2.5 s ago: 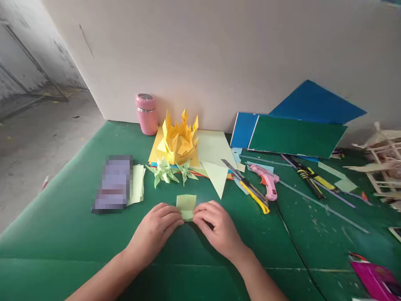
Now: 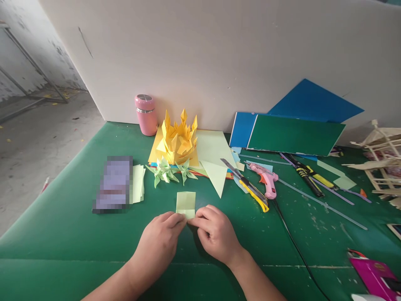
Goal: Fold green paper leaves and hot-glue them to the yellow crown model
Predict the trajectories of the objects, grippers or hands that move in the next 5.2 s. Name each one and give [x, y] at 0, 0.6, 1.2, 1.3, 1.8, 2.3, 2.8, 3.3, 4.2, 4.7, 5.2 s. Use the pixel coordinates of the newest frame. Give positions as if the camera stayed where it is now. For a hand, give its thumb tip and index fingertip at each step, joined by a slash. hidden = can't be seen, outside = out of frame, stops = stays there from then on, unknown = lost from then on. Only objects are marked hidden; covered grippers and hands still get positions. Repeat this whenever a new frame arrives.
small light green folded paper: [185, 205] [186, 204] [192, 210] [193, 210] [188, 212] [187, 219] [186, 213] [187, 214] [189, 214] [187, 213] [184, 212]
left hand: [170, 227]/[188, 224] [168, 217]/[183, 224] [191, 233]/[186, 224] [190, 229]/[186, 221] [177, 215]/[186, 218] [190, 241]/[189, 226] [187, 223]/[184, 228] [183, 215]/[188, 217] [184, 216]/[189, 222] [180, 216]/[190, 218] [162, 222]/[179, 233]
right hand: [202, 221]/[186, 226] [207, 205]/[197, 197] [198, 214]/[190, 192] [198, 216]/[190, 194] [202, 222]/[190, 215] [195, 223]/[186, 230] [193, 216]/[191, 221] [194, 213]/[189, 214] [190, 212]/[190, 212] [199, 215]/[192, 212] [198, 215]/[190, 210]

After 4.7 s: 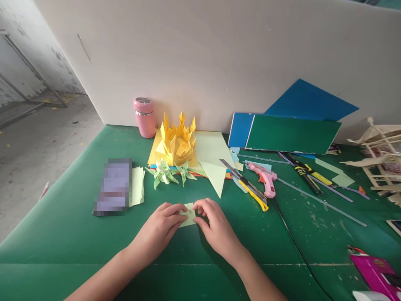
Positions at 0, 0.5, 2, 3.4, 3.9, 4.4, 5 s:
small light green folded paper: [188, 215] [185, 214] [186, 214] [184, 220] [184, 223] [185, 226] [183, 222]
left hand: [181, 218]/[191, 220] [163, 224]/[180, 235] [170, 213]/[177, 221] [181, 214]/[178, 208] [181, 217]/[178, 206] [182, 219]/[180, 208] [178, 215]/[176, 207]
right hand: [200, 217]/[193, 213] [199, 216]/[191, 211] [196, 210]/[193, 204] [195, 219]/[189, 213] [195, 219]/[189, 220] [193, 217]/[193, 219] [198, 224]/[191, 218]

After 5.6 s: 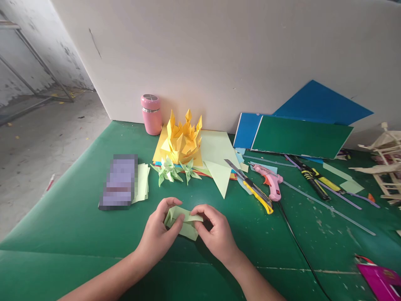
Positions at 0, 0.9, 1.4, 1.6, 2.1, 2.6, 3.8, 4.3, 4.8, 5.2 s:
right hand: [198, 221]/[191, 218] [193, 217]/[194, 219] [192, 215]/[194, 220] [192, 216]/[193, 221] [193, 216]/[189, 218] [194, 214]/[190, 217] [195, 219]/[187, 216] [196, 213]/[191, 208] [195, 214]/[191, 210] [195, 213]/[191, 211]

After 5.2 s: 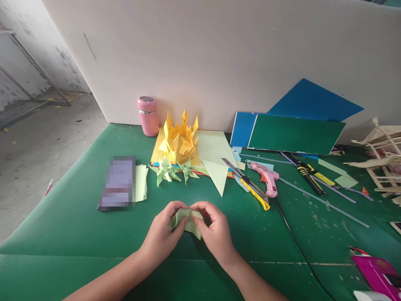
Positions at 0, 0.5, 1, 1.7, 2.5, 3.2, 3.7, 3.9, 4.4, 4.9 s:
small light green folded paper: [187, 222] [187, 223] [183, 219] [180, 209] [179, 209] [179, 210] stops
left hand: [183, 216]/[186, 211] [184, 215]/[188, 212] [182, 211]/[180, 204] [180, 205]/[172, 199] [185, 208]/[173, 197] [185, 208]/[174, 197] [185, 207]/[173, 199] stops
right hand: [195, 213]/[190, 211] [195, 214]/[194, 217] [194, 213]/[195, 205] [192, 216]/[189, 216] [192, 216]/[186, 217] [188, 218]/[184, 218] [188, 219]/[185, 221] [188, 220]/[185, 221] [187, 220]/[184, 224] [185, 226]/[188, 230]

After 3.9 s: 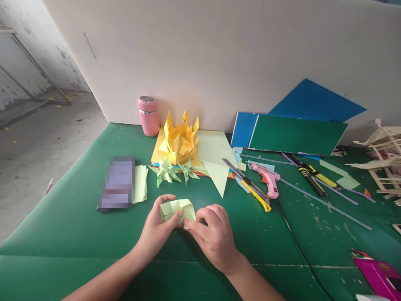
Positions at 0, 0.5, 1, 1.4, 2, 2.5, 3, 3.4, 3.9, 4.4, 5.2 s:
small light green folded paper: [179, 211] [178, 211] [177, 212] [179, 213] [180, 215] [182, 217] [181, 231] [185, 229] [186, 230] [185, 231] [185, 233]
left hand: [185, 208]/[174, 199] [185, 210]/[175, 201] [186, 209]/[174, 202] [184, 210]/[173, 202] [186, 211]/[173, 202] [191, 215]/[185, 209] [189, 212]/[187, 217] [186, 213]/[181, 213] [187, 214]/[182, 218] [186, 210]/[181, 214] [189, 214]/[183, 219]
right hand: [188, 220]/[185, 222] [187, 221]/[184, 225] [185, 226]/[188, 231] [195, 215]/[190, 220] [193, 216]/[191, 218] [192, 214]/[202, 229] [192, 223]/[203, 235] [197, 217]/[205, 231] [196, 218]/[199, 233] stops

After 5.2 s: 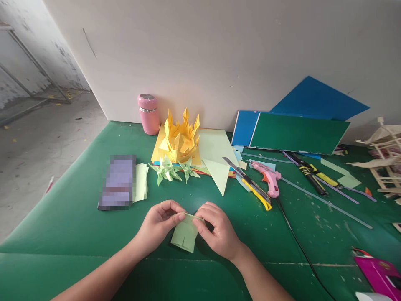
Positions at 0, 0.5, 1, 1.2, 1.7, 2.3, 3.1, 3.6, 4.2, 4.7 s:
small light green folded paper: [185, 232] [185, 227] [191, 222] [187, 231] [190, 224] [188, 213] [188, 219] [191, 219] [190, 221] [189, 223]
left hand: [189, 213]/[183, 217] [188, 209]/[183, 216] [187, 213]/[187, 206] [187, 216]/[187, 213] [184, 219]/[195, 222] [183, 214]/[188, 203] [184, 213]/[189, 210] [186, 215]/[191, 213] [182, 218]/[187, 222] [184, 218]/[186, 223]
right hand: [196, 219]/[199, 232] [196, 212]/[197, 226] [199, 208]/[202, 220] [193, 214]/[197, 228] [203, 207]/[200, 203] [194, 226]/[193, 211] [195, 212]/[194, 215] [196, 208]/[196, 214] [193, 212]/[195, 215] [194, 219]/[193, 212]

